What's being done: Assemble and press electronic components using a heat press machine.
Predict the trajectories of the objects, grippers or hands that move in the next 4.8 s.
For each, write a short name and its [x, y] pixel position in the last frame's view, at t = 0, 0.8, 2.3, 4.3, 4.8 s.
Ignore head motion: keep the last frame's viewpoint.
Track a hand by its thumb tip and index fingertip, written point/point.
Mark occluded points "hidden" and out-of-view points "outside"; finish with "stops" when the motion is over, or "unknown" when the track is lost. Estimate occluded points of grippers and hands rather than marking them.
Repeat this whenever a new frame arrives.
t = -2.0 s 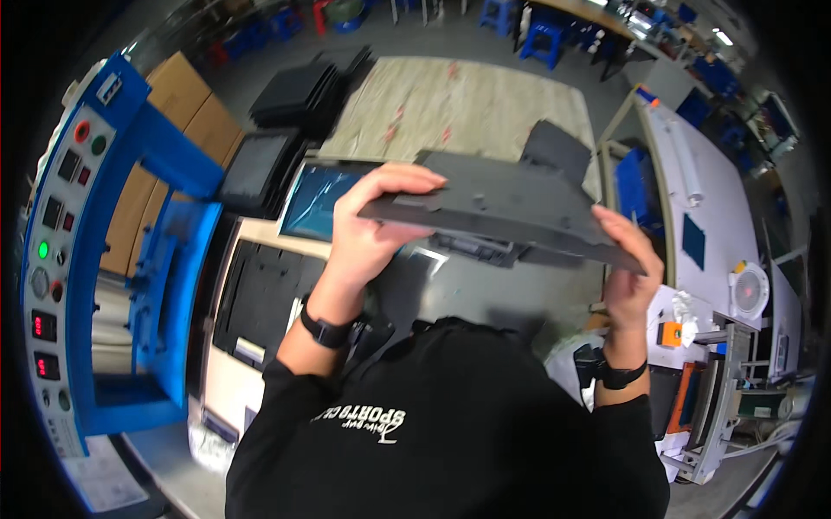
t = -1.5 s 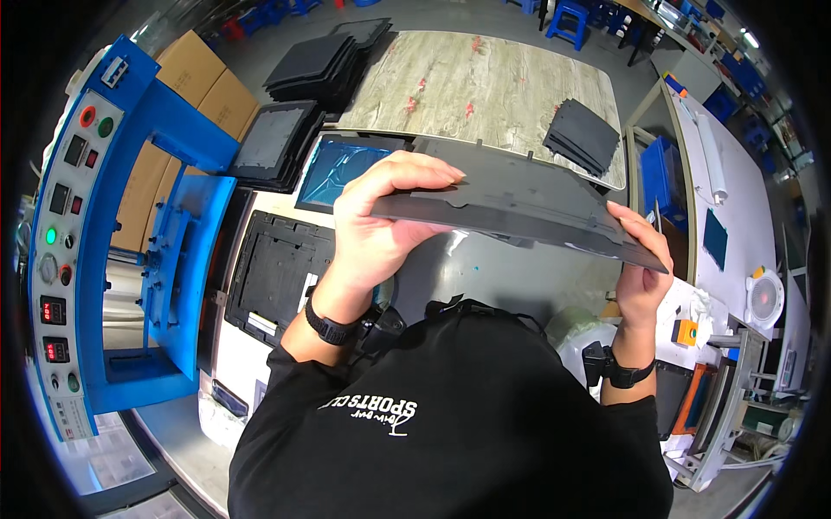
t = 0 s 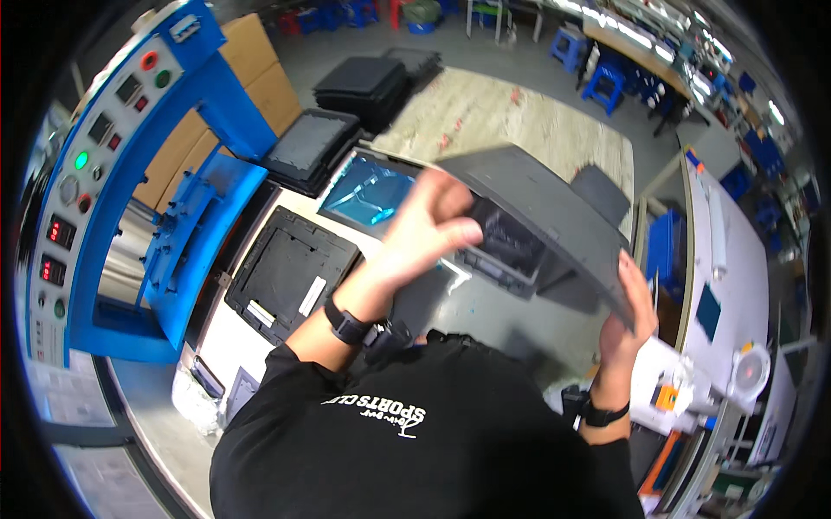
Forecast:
black plastic panel: [548, 221] [472, 186] [357, 101] hidden hidden
left hand: [472, 230]/[470, 176] [465, 193]/[463, 196] [378, 169]/[377, 173] unknown
right hand: [615, 290]/[616, 264] [590, 287]/[603, 257] [416, 68]/[420, 71] [511, 449]/[515, 451] [514, 420]/[529, 418]

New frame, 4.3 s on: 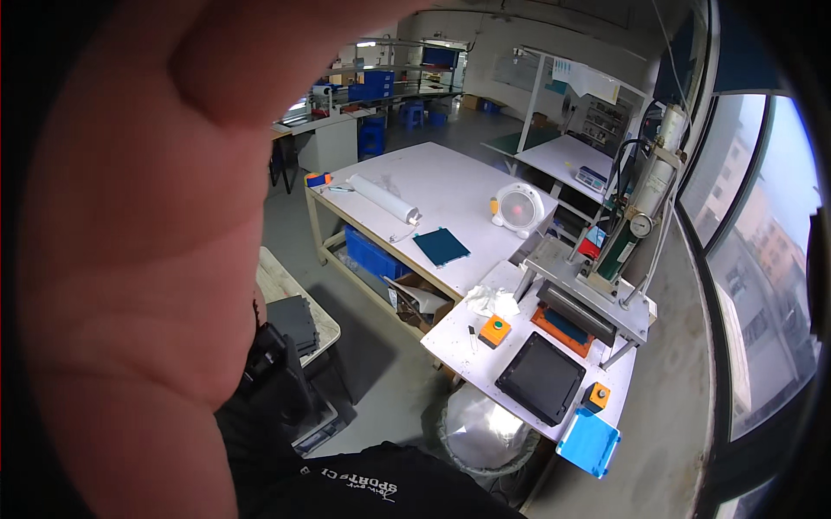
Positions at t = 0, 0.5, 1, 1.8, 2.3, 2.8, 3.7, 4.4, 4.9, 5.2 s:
right hand: [494, 475]/[498, 471] [465, 468]/[469, 452] [470, 454]/[469, 453] [469, 427]/[470, 430] unknown

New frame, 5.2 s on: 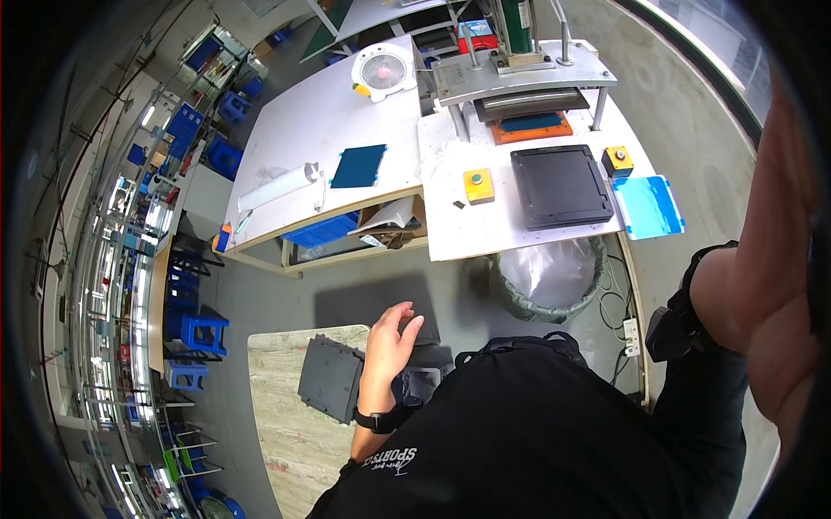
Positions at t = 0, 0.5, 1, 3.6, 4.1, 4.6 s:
left hand: [420, 319]/[409, 305] [327, 326]/[280, 237] unknown

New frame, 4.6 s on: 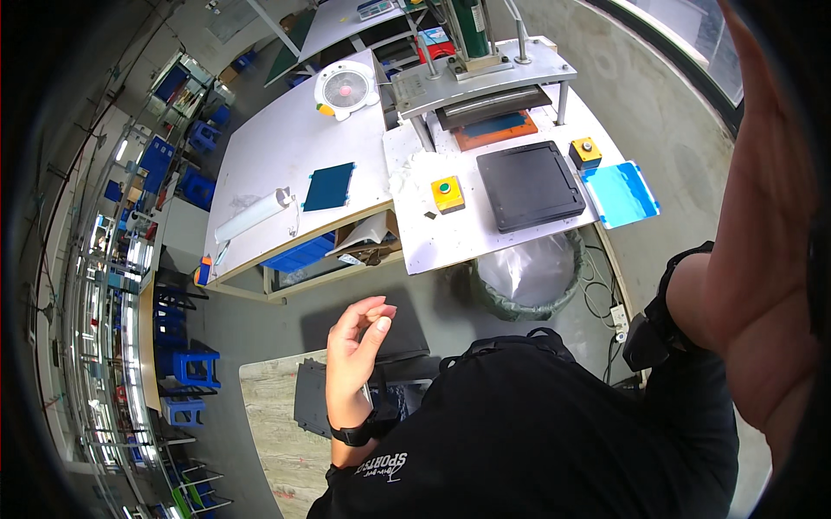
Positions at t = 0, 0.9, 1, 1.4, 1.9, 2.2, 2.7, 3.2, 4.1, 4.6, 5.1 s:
left hand: [386, 321]/[383, 300] outside/[149, 445] outside unknown

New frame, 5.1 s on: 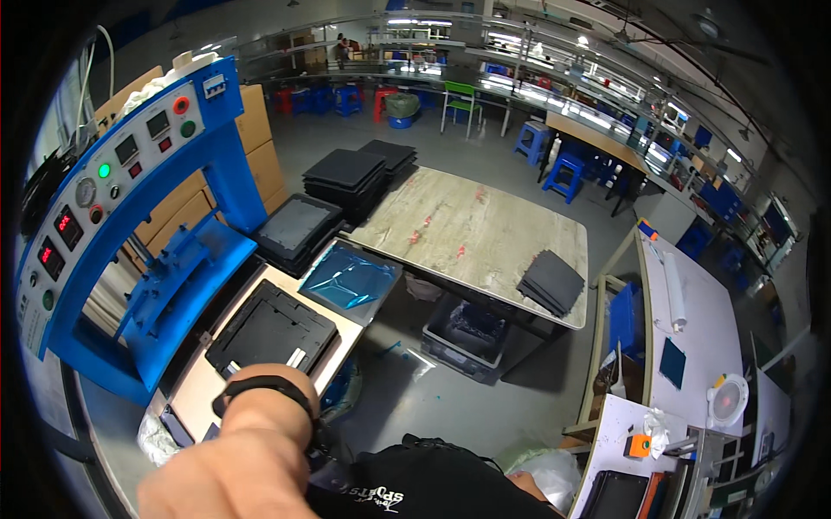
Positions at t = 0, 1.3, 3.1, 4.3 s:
right hand: [505, 475]/[509, 482] [500, 481]/[504, 488] outside outside

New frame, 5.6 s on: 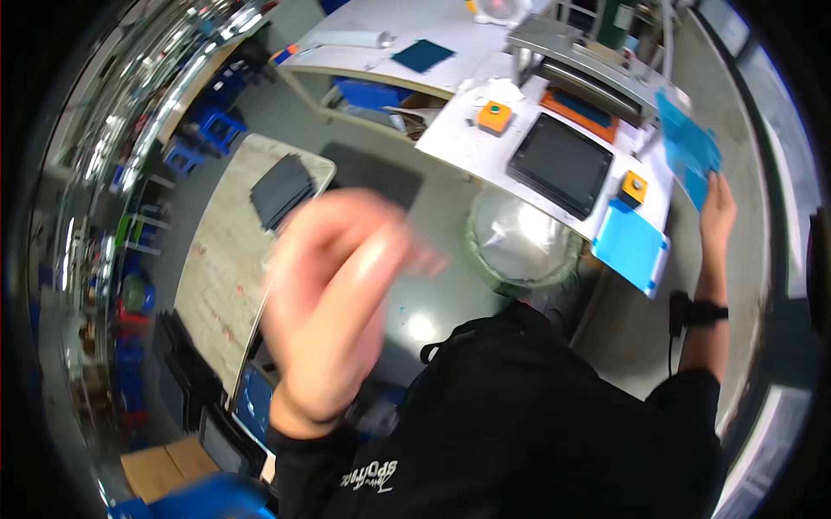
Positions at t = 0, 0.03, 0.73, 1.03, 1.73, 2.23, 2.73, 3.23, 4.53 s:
blue film sheet: [688, 147] [690, 145] [636, 144] [614, 130] [480, 86] [481, 120] [525, 133] [537, 139] [561, 166]
clear backing liner: hidden hidden hidden hidden hidden hidden [494, 134] [393, 127] hidden
left hand: [389, 250]/[403, 232] [424, 197]/[431, 188] [587, 36]/[590, 40] [628, 49]/[605, 61] [479, 91]/[490, 113] [548, 140]/[540, 144] [486, 134]/[482, 146] [360, 102]/[365, 103] [505, 180]/[500, 178]
right hand: [710, 176]/[712, 169] [713, 177]/[715, 170] [677, 172]/[670, 163] [652, 161]/[647, 153] [514, 110]/[495, 94] [544, 131]/[546, 128] [546, 126]/[544, 132] [581, 146]/[580, 150] [583, 208]/[587, 222]

